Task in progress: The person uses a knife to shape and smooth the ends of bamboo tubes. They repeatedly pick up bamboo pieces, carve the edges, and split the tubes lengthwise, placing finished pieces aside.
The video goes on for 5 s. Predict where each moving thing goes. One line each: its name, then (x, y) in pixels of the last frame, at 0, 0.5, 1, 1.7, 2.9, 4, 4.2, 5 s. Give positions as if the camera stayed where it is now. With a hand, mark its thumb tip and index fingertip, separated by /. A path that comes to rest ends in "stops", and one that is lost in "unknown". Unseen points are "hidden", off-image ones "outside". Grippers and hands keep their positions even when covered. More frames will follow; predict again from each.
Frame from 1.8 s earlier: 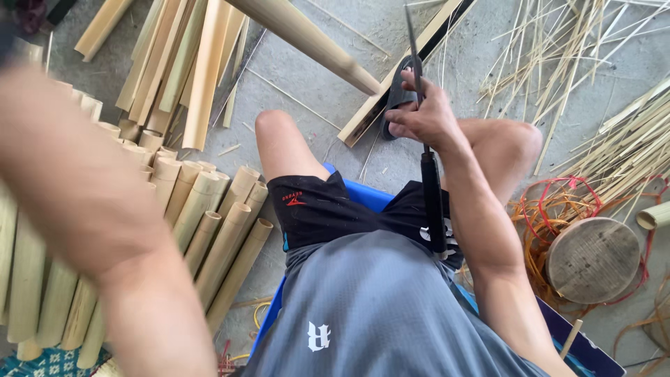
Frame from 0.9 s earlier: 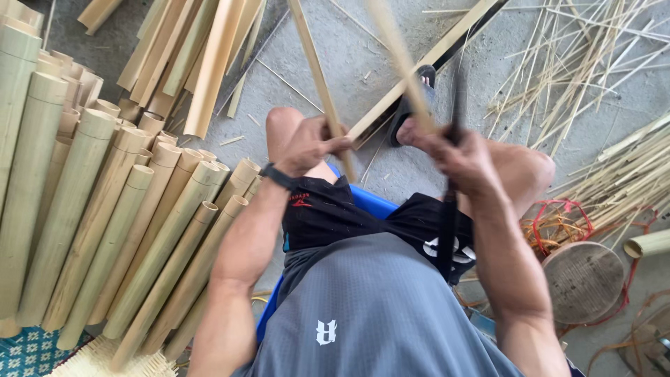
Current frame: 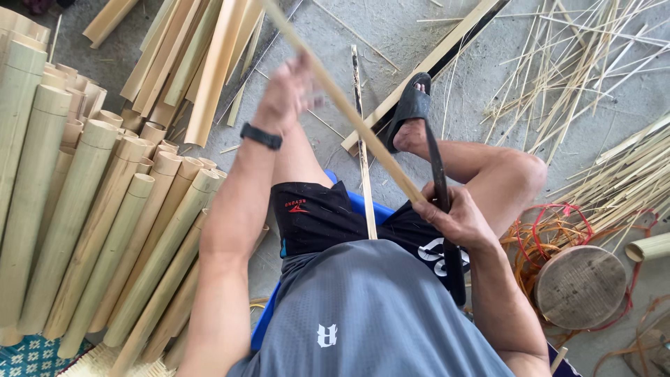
long black-handled knife: (444, 209) (459, 205) (404, 155) (363, 147) (548, 185) (445, 176) (428, 156) (443, 163)
narrow bamboo strip: (363, 147) (363, 147) (363, 147) (363, 147) (363, 147) (358, 63) (349, 66) (582, 80)
bamboo strip with dark inner side: (340, 99) (276, 22) (319, 59) (340, 87) outside (263, 36) stops
left hand: (299, 63)/(297, 62) outside (332, 59)/(324, 45) (342, 93)/(334, 76) (288, 35)/outside (360, 49)/(361, 28) (337, 42)/(338, 23) (370, 80)/(356, 12)
right hand: (416, 205)/(426, 212) (461, 163)/(428, 151) (413, 132)/(384, 91) (355, 129)/(354, 80) (597, 179)/(560, 111) (461, 148)/(433, 103) (447, 132)/(419, 90) (461, 99)/(435, 91)

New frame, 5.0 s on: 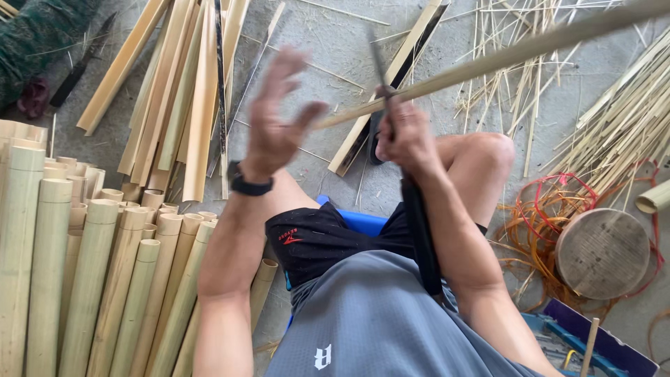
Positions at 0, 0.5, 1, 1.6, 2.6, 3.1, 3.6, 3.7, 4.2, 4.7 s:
long black-handled knife: (404, 162) (376, 210) (337, 158) (317, 169) (340, 161) (405, 127) (447, 128) (453, 128) (405, 153) (350, 142)
narrow bamboo strip: (492, 61) (310, 95) (284, 109) (287, 120) (312, 123) (343, 76) (396, 68) (377, 70) (351, 84) (322, 114)
thin bamboo sliver: hidden hidden hidden hidden hidden hidden hidden hidden (342, 88) (207, 144)
left hand: (311, 109)/(283, 60) (329, 75)/(321, 57) (298, 109)/(280, 96) (297, 124)/(285, 114) (321, 130)/(317, 125) (338, 139)/(332, 121) (349, 141)/(349, 136) (349, 136)/(351, 133) (326, 157)/(329, 154) (235, 206)/(235, 195)
right hand: (400, 104)/(378, 103) (348, 176)/(344, 159) (335, 145)/(318, 106) (299, 158)/(303, 108) (329, 151)/(315, 108) (374, 127)/(383, 65) unknown

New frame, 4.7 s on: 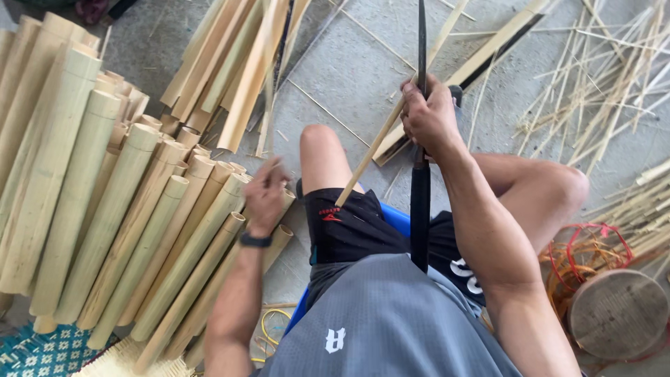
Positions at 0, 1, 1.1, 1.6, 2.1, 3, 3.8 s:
long black-handled knife: (421, 136) (445, 199) (457, 197) (609, 210) outside (622, 215) (575, 236)
narrow bamboo strip: (406, 99) (438, 126) (449, 131) (596, 175) outside hidden hidden
thin bamboo sliver: (272, 94) (364, 40) (364, 40) hidden hidden hidden hidden
open bamboo tube with black interior: (466, 75) (466, 75) (466, 75) (466, 75) (466, 75) (466, 75) (564, 10)
left hand: (283, 166)/(284, 155) (429, 209)/(420, 183) (421, 206)/(411, 181) (428, 173)/(422, 149) outside/(440, 7) (379, 90)/(378, 68) (419, 115)/(427, 110)
right hand: (401, 83)/(399, 88) (426, 147)/(424, 134) (441, 152)/(439, 139) (588, 197)/(575, 172) (638, 327)/(624, 300) (660, 165)/(645, 166) (587, 214)/(567, 218)

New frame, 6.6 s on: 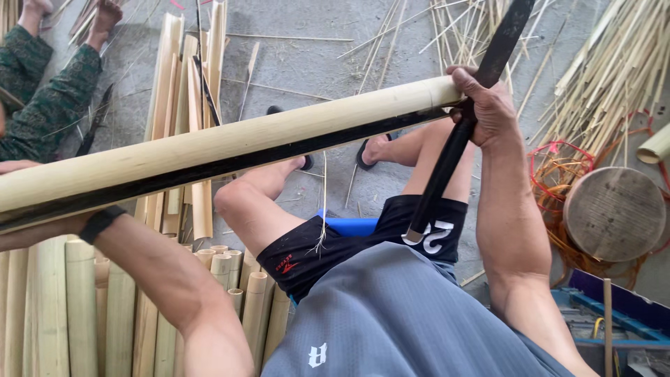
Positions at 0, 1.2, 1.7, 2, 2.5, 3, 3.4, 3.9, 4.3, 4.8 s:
long black-handled knife: (471, 105) (344, 148) (336, 142) (360, 139) (419, 141) (467, 89) (353, 111) (380, 176) (361, 197) (312, 182)
open bamboo tube with black interior: (225, 152) hidden hidden hidden (180, 138) (330, 109) (328, 104) (272, 113) (261, 110) (252, 120)
right hand: (461, 70)/(451, 74) (324, 146)/(320, 135) (329, 145)/(327, 136) (347, 138)/(351, 132) (391, 93)/(386, 105) (439, 42)/(442, 40) (326, 105)/(328, 102) (369, 135)/(337, 129) (341, 174)/(335, 163) (289, 175)/(265, 122)

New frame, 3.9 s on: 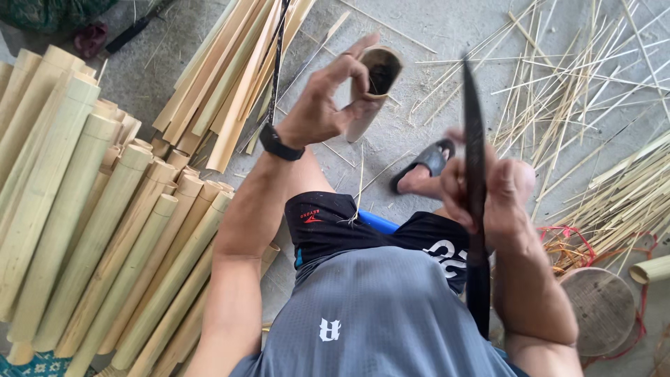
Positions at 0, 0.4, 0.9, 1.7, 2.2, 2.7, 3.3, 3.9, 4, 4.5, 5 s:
long black-handled knife: (476, 199) (431, 207) (389, 170) (383, 170) (385, 171) (388, 171) (388, 174) (390, 187) (381, 164) (382, 176) (389, 188)
open bamboo tube with black interior: (372, 84) (369, 74) (355, 77) (354, 83) (352, 88) (353, 89) (349, 88) (351, 104) (349, 92) (347, 95) (350, 103)
left hand: (376, 105)/(366, 86) (364, 100)/(352, 79) (357, 113)/(354, 94) (361, 118)/(352, 104) (355, 122)/(356, 103) (359, 127)/(356, 108) (354, 124)/(351, 110) (360, 128)/(350, 116) (359, 123)/(349, 110) (353, 125)/(352, 107) (358, 124)/(349, 114)
right hand: (492, 158)/(455, 136) (427, 177)/(418, 162) (370, 151)/(375, 90) (366, 151)/(370, 105) (369, 160)/(378, 90) (374, 163)/(380, 93) (374, 163)/(381, 99) (370, 165)/(380, 91) (367, 157)/(374, 91) (371, 168)/(384, 96) (371, 167)/(383, 96)

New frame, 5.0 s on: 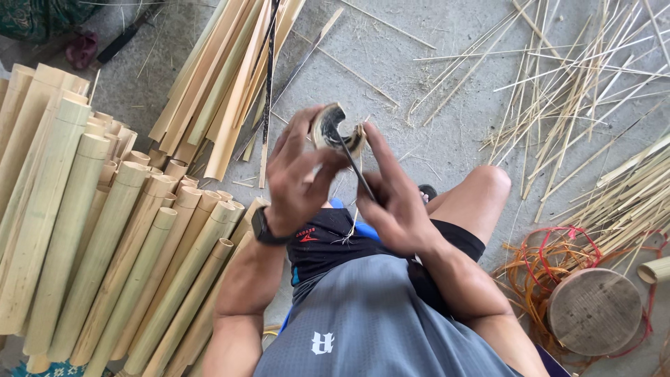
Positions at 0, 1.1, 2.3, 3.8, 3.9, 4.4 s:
long black-handled knife: (381, 215) (376, 204) (378, 213) (379, 218) (370, 202) (368, 180)
open bamboo tube with black interior: (337, 131) (336, 127) (337, 135) (340, 137) (334, 128) (329, 108)
left hand: (346, 152)/(337, 143) (344, 157)/(337, 146) (345, 157)/(337, 145) (348, 165)/(340, 153) (346, 156)/(335, 142) (343, 134)/(322, 129)
right hand: (362, 193)/(372, 119) (361, 197)/(372, 118) (364, 196)/(375, 120) (363, 202)/(377, 121) (355, 191)/(365, 115) (345, 148)/(350, 113)

